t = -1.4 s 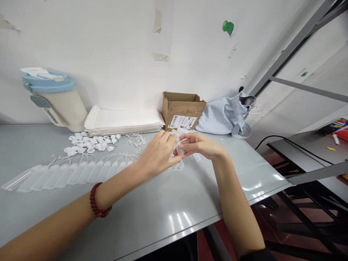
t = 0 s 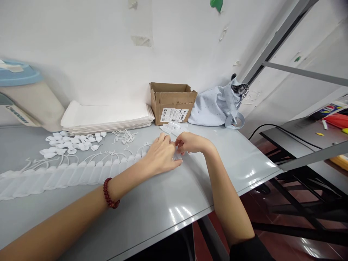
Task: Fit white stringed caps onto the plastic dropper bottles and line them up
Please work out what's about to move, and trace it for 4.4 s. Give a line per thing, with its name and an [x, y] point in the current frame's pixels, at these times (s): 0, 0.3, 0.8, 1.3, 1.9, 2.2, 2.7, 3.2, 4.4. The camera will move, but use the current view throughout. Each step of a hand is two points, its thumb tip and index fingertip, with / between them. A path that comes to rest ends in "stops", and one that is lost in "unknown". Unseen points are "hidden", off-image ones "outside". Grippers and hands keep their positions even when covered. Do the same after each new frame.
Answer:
translucent dropper bottle: [189, 150] [189, 150] [189, 150] [186, 152] [174, 130] [142, 139] [118, 160] [118, 161] [115, 167]
white stringed cap: hidden hidden hidden hidden [109, 129] [96, 131] [99, 141] [104, 138] [119, 157]
left hand: [180, 158]/[174, 151] [179, 158]/[174, 151] [164, 135]/[157, 132] [107, 141]/[116, 139] [108, 130]/[110, 133] [89, 131]/[94, 132] [95, 145]/[103, 146] [99, 148]/[104, 146] [106, 169]/[119, 163]
right hand: [180, 153]/[177, 153] [180, 152]/[176, 149] [178, 141]/[178, 142] [184, 150]/[188, 150] [172, 132]/[172, 133] [142, 143]/[138, 136] [125, 164]/[116, 156] [124, 163]/[116, 155] [113, 172]/[117, 154]

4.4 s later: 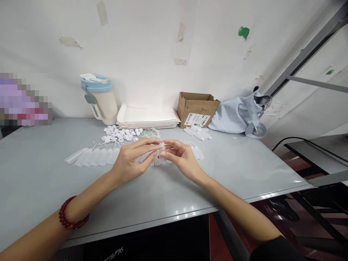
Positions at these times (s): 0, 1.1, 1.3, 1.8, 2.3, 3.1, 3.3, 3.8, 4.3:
translucent dropper bottle: [163, 150] [155, 168] [143, 178] [137, 181] stops
white stringed cap: [162, 145] [156, 157] [145, 166] [140, 170] stops
translucent dropper bottle: hidden hidden hidden hidden hidden [193, 132] [189, 131] [182, 129] [165, 144]
white stringed cap: hidden hidden hidden hidden hidden [149, 136] [148, 135] [151, 134] [157, 140]
left hand: [156, 151]/[165, 148] [156, 176]/[158, 159] [144, 186]/[146, 167] [140, 190]/[140, 173] [140, 181]/[137, 167] [150, 138]/[147, 143] [149, 137]/[147, 140] [153, 137]/[151, 138] [159, 142]/[157, 141]
right hand: [161, 154]/[160, 143] [154, 164]/[158, 160] [151, 176]/[150, 168] [159, 156]/[159, 158] [169, 144]/[168, 147] [195, 133]/[190, 130] [189, 134]/[185, 132] [183, 132]/[181, 125] [166, 149]/[164, 140]

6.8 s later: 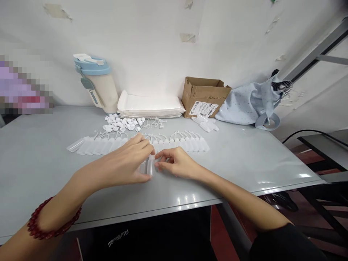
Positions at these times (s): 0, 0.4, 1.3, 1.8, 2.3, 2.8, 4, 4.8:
translucent dropper bottle: hidden hidden hidden hidden hidden [200, 120] [180, 126] [167, 135]
white stringed cap: hidden hidden hidden hidden hidden [150, 121] [156, 129] [161, 131]
right hand: [156, 164]/[153, 162] [154, 168]/[150, 164] [153, 170]/[149, 165] [155, 165]/[152, 162] [192, 121]/[191, 125] [206, 123]/[202, 121] [185, 126]/[188, 124] [170, 141]/[176, 140]

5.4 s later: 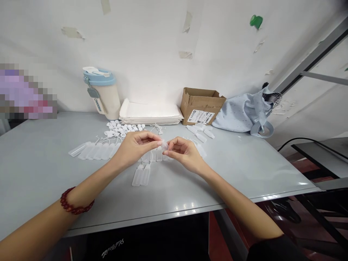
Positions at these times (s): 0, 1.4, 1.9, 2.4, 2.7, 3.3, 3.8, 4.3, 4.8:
translucent dropper bottle: [165, 146] [164, 154] [163, 156] [158, 171] [155, 173] [153, 174] stops
white stringed cap: [163, 142] [163, 146] [165, 147] [158, 161] [157, 163] [155, 164] stops
left hand: [163, 142]/[162, 142] [163, 145]/[164, 147] [166, 165]/[166, 148] [160, 182]/[158, 165] [158, 183]/[155, 169] [156, 184]/[155, 169] [156, 186]/[152, 171] [156, 185]/[152, 170] [151, 188]/[150, 171]
right hand: [164, 153]/[171, 151] [162, 151]/[161, 146] [162, 150]/[164, 149] [159, 159]/[160, 167] [159, 165]/[160, 173] [157, 169]/[159, 175] [154, 174]/[153, 170] stops

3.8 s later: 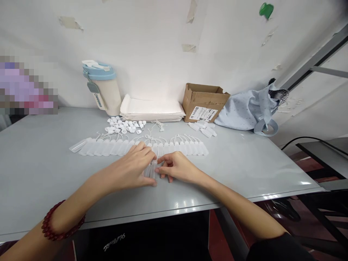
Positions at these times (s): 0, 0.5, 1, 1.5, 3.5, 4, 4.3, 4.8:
translucent dropper bottle: hidden hidden hidden hidden [204, 130] [182, 131] [167, 142] [168, 145]
white stringed cap: hidden hidden hidden hidden [153, 116] [149, 129] [160, 137] [163, 139]
left hand: [158, 183]/[153, 168] [157, 183]/[153, 167] [153, 185]/[152, 168] [158, 168]/[150, 157] [154, 116]/[153, 119] [151, 131]/[147, 132] [160, 139]/[159, 141] [160, 142]/[164, 143]
right hand: [155, 171]/[154, 168] [155, 171]/[153, 167] [155, 171]/[153, 166] [162, 162]/[161, 161] [209, 135]/[204, 131] [182, 135]/[182, 129] [168, 150]/[168, 141] [169, 151]/[165, 135]

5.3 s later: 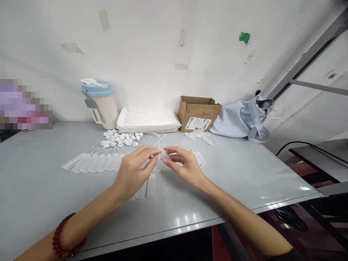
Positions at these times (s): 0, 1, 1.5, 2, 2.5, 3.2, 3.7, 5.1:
translucent dropper bottle: [165, 157] [165, 160] [165, 163] [165, 166] [164, 170] [163, 179] [159, 185] [157, 186]
white stringed cap: [162, 152] [167, 151] [168, 152] [164, 155] [164, 159] [164, 167] [160, 173] [158, 175]
left hand: [156, 155]/[163, 154] [162, 161]/[166, 148] [167, 171]/[169, 154] [168, 176]/[168, 152] [165, 174]/[166, 161] [161, 186]/[166, 171] [156, 192]/[158, 182] [154, 196]/[154, 184]
right hand: [165, 161]/[163, 151] [165, 162]/[160, 144] [167, 162]/[157, 154] [167, 164]/[159, 150] [162, 165]/[165, 154] [162, 173]/[163, 164] [162, 173]/[164, 180] [162, 180]/[161, 181]

